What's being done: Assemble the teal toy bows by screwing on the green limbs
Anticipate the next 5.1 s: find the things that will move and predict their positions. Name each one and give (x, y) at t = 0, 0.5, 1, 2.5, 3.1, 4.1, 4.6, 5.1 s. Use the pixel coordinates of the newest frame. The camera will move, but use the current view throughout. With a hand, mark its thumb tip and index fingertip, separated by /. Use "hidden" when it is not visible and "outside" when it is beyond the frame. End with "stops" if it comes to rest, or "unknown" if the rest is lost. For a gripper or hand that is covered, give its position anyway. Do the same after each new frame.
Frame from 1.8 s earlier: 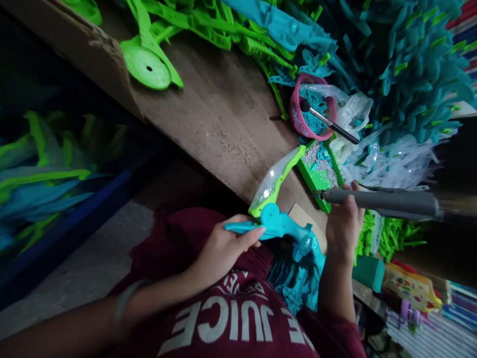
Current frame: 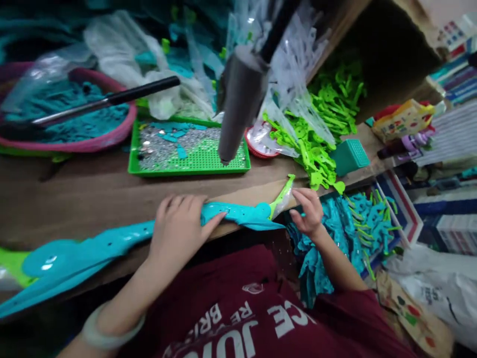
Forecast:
teal toy bow with green limbs: (181, 223) (183, 223) (186, 225) (162, 243) (203, 233) (185, 240) (191, 229) (188, 228)
small black-handled mallet: (93, 104) (93, 104) (108, 98) (158, 228) (311, 210) (167, 191) (163, 187) (163, 187)
left hand: (222, 212)/(210, 200) (224, 217)/(216, 203) (227, 253)/(216, 217) (224, 231)/(227, 222) (227, 234)/(225, 223) (207, 253)/(217, 244) (203, 251)/(214, 241) (208, 247)/(213, 239)
right hand: (290, 212)/(290, 191) (268, 239)/(264, 231) (59, 107)/(67, 113) (143, 246)/(80, 272) (314, 231)/(308, 212) (176, 197)/(153, 191) (263, 147)/(261, 150) unknown

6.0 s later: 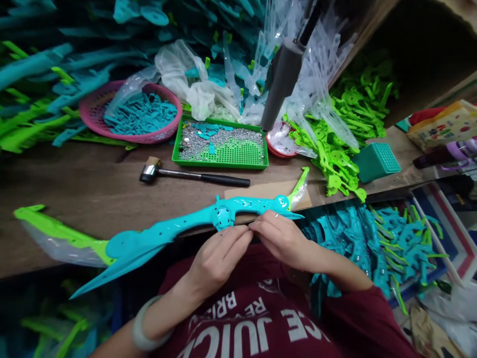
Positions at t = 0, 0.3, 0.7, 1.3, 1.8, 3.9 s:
grey electric screwdriver: (282, 82) (282, 82) (282, 82) (282, 82) (282, 82) (283, 94)
left hand: (240, 242)/(255, 231) (236, 228)/(240, 208) (223, 226)/(236, 209) (223, 225)/(234, 204) (231, 217)/(234, 193) (137, 263)/(147, 244)
right hand: (259, 230)/(247, 227) (261, 199)/(259, 202) (259, 208)/(255, 210) (281, 220)/(276, 203) (286, 206)/(282, 199) (278, 105)/(285, 91)

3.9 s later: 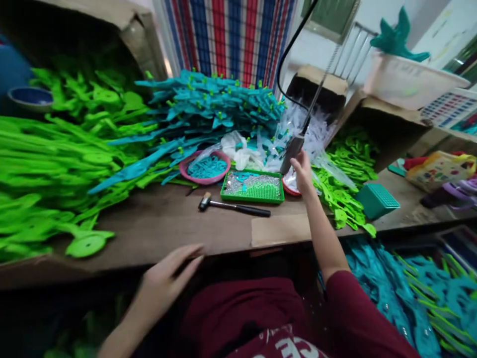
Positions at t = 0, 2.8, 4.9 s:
grey electric screwdriver: (292, 154) (299, 172) (299, 172)
right hand: (290, 160)/(293, 152) (339, 250)/(326, 228) unknown

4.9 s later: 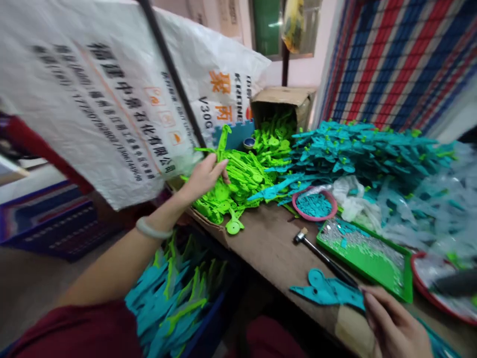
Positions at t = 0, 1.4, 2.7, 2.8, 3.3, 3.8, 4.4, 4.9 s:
small black-handled mallet: (326, 258) (326, 258) (326, 254) (323, 251) (332, 200) stops
teal bow half-shell with wires: hidden (381, 316) (381, 316) (381, 316) (381, 316) (357, 308) (389, 320) outside
green bow limb with round end: (222, 145) (349, 272) (291, 256) (285, 251) (279, 238) (286, 227) (326, 261) (349, 302)
left hand: (233, 166)/(229, 174) (353, 312)/(349, 287) (292, 260)/(297, 263) (285, 255)/(291, 257) (276, 238)/(286, 240) (287, 235)/(291, 235) (326, 272)/(328, 269) (354, 304)/(354, 278)

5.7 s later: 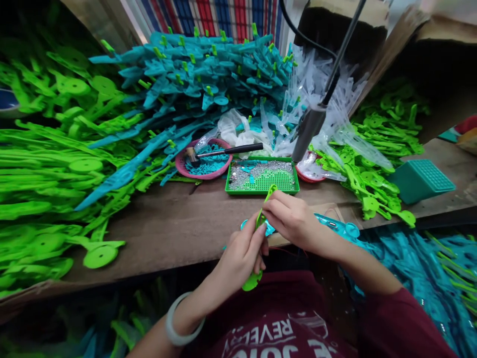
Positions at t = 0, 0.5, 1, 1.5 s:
green bow limb with round end: (258, 229) (256, 212) (257, 218) (259, 227)
left hand: (265, 225)/(271, 215) (258, 221)/(262, 206) (259, 225)/(263, 209) (261, 226)/(269, 215)

